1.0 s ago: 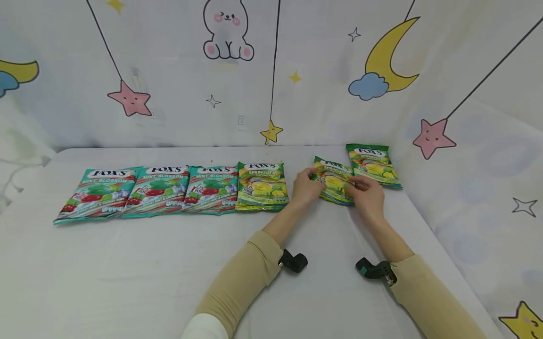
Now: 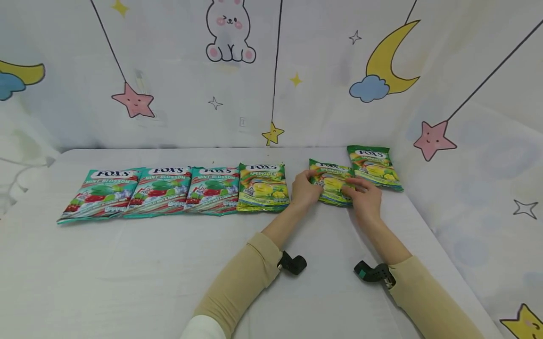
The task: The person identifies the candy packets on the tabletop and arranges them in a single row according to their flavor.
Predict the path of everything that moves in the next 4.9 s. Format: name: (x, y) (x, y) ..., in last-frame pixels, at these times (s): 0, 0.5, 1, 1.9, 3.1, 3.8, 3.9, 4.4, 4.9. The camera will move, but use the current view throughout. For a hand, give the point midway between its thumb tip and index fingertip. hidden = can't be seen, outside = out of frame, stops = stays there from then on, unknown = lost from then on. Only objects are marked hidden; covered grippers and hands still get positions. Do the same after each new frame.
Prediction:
green and yellow candy packet: (331, 182) (327, 182) (322, 185) (311, 187) stops
left hand: (321, 181) (318, 184) (311, 187) (304, 190) (297, 191) (298, 191) (298, 190) (313, 178) (344, 174)
right hand: (348, 183) (345, 182) (341, 183) (331, 185) (330, 188) (330, 188) (331, 188) (340, 176) (378, 163)

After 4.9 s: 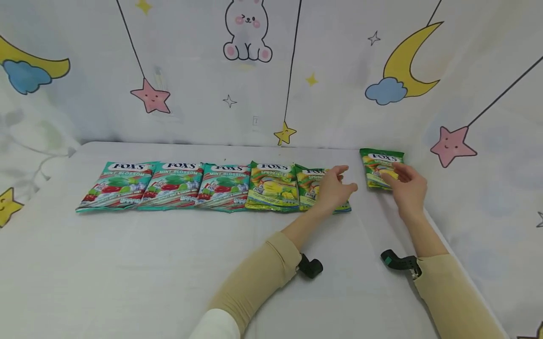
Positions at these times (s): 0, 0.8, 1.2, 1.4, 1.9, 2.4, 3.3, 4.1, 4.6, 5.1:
green and yellow candy packet: (384, 170) (385, 170) (386, 170) (386, 170) (384, 173) (381, 175) (379, 177) (378, 178) (375, 180) (369, 184)
left hand: (357, 177) (381, 181) (381, 180) (380, 179) (373, 178) (369, 180) (366, 181) (367, 181) (366, 184) (360, 190)
right hand: (391, 167) (408, 173) (407, 173) (407, 173) (406, 176) (403, 176) (401, 177) (400, 176) (395, 178) (390, 181)

